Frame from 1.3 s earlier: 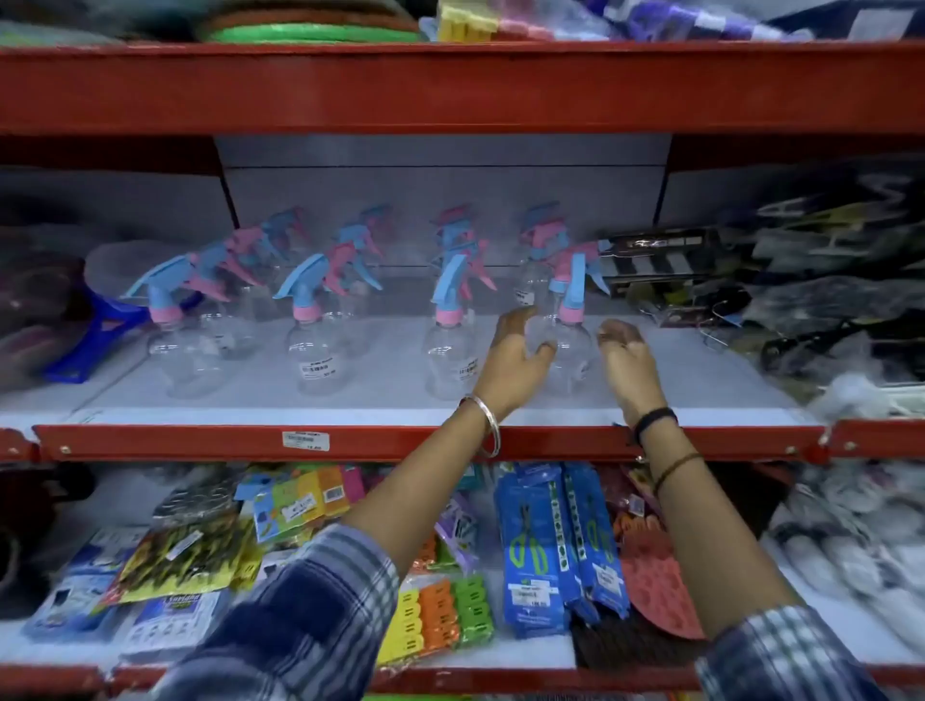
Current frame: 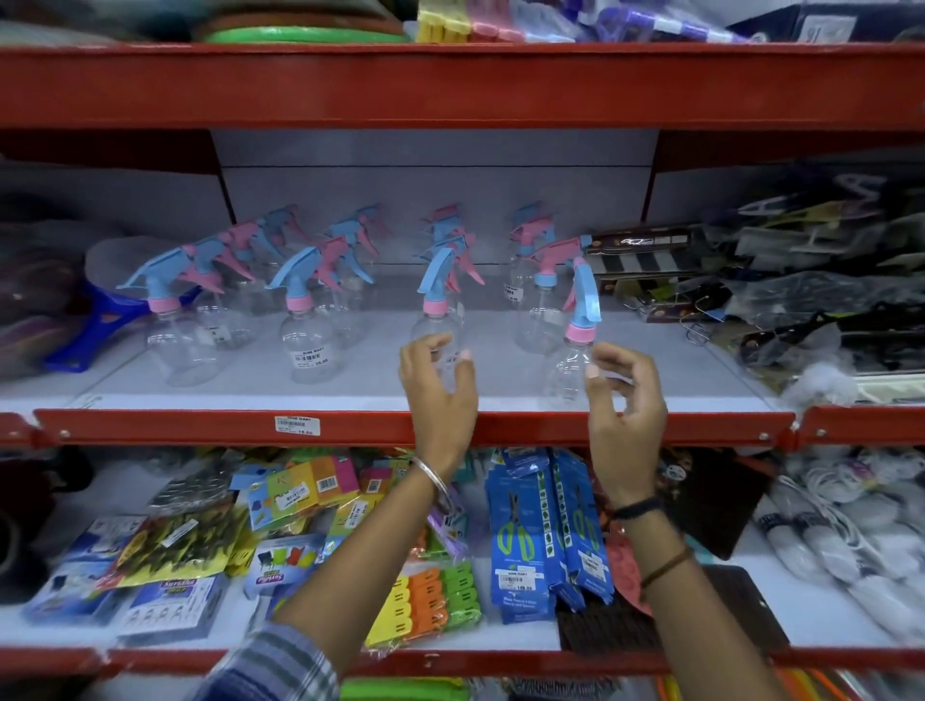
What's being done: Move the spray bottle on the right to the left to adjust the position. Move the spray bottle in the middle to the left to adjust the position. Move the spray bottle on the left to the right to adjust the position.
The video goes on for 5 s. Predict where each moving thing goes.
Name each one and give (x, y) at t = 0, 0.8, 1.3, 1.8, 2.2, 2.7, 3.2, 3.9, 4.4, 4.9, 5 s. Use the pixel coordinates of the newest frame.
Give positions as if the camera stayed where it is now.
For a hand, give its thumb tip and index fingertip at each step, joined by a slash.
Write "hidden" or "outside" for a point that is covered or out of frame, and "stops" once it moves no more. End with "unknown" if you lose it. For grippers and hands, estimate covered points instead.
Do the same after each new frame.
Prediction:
clear spray bottle with blue and pink trigger: (437, 321) (433, 323) (433, 341) stops
clear spray bottle with blue and pink trigger: (305, 318) (305, 318) (305, 318) (305, 318) (300, 317) (291, 340) (305, 344) stops
clear spray bottle with blue and pink trigger: (173, 319) (173, 319) (173, 319) (173, 319) (173, 319) (173, 319) (173, 319) (159, 320) (142, 342) (127, 346) (125, 345)
left hand: (467, 351)/(453, 334) (438, 358)/(428, 319) (435, 378)/(427, 330) (275, 329)/(256, 312) (297, 357)/(286, 312) (281, 383)/(281, 333) (145, 341)/(142, 326) (136, 339)/(142, 315) (114, 369)/(128, 338) (90, 368)/(111, 338) (95, 367)/(117, 336)
right hand: (591, 363)/(595, 345) (441, 322)/(451, 324) (442, 345)/(450, 345) (329, 350)/(337, 336) (296, 325)/(326, 316) (290, 350)/(317, 344) (227, 368)/(238, 353) (159, 324)/(191, 323) (129, 355)/(175, 352) (127, 352)/(145, 356) (110, 352)/(149, 355)

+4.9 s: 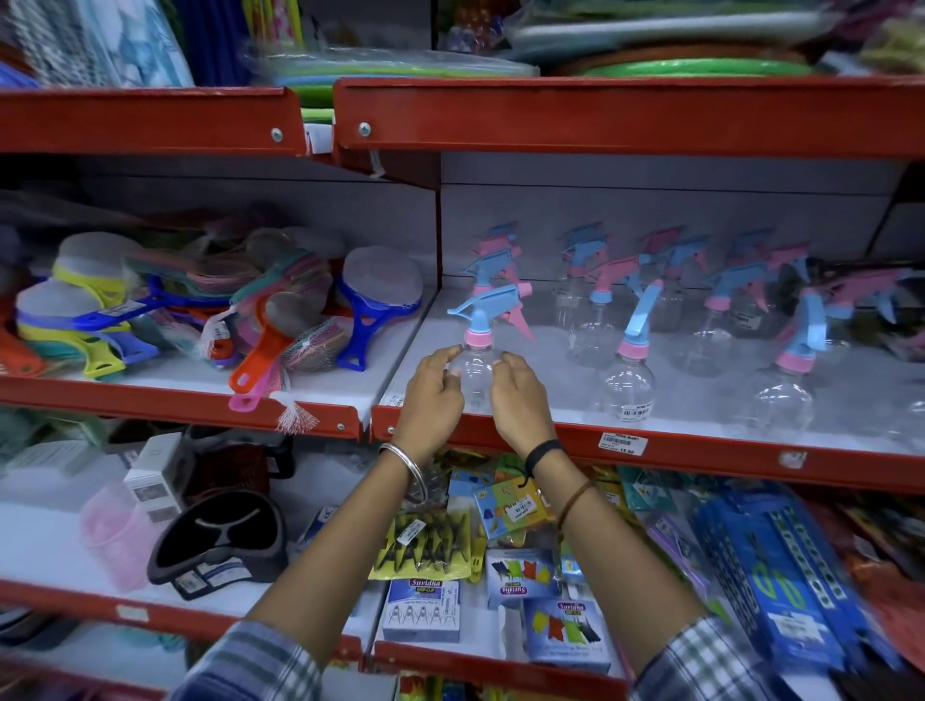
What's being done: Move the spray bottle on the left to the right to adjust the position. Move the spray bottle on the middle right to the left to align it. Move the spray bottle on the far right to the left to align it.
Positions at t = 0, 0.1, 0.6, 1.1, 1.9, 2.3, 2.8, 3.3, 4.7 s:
left hand: (452, 370)/(460, 342) (455, 370)/(462, 342) (452, 357)/(445, 332) (615, 379)/(606, 360) (611, 357)/(620, 359) (610, 358)/(604, 352) (800, 411)/(772, 392) (793, 369)/(813, 385) outside
right hand: (499, 358)/(486, 362) (498, 358)/(488, 362) (503, 356)/(499, 349) (669, 350)/(643, 349) (694, 359)/(644, 363) (694, 364)/(645, 380) (901, 359)/(815, 363) (903, 364)/(807, 375) outside

